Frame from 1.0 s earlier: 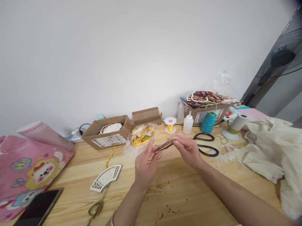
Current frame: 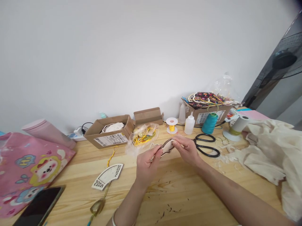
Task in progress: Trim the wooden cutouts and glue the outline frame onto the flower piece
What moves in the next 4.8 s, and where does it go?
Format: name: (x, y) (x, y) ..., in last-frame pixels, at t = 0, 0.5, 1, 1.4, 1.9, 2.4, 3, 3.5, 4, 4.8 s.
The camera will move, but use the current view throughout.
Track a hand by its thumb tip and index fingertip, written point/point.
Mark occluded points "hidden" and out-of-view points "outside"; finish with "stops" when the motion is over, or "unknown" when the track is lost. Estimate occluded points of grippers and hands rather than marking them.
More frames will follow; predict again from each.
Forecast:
left hand: (160, 151)/(164, 146) (164, 155)/(166, 147) (160, 152)/(163, 145) (162, 153)/(166, 149) (163, 153)/(167, 149) (161, 153)/(164, 147) (162, 153)/(167, 148) (161, 150)/(162, 146) (158, 146)/(158, 142) (156, 144)/(159, 142)
right hand: (173, 142)/(169, 147) (173, 142)/(166, 140) (172, 145)/(166, 143) (170, 151)/(167, 148) (171, 150)/(167, 151) (170, 150)/(168, 148) (170, 151)/(167, 147) (168, 148)/(166, 144) (167, 147)/(164, 144) (166, 148)/(167, 148)

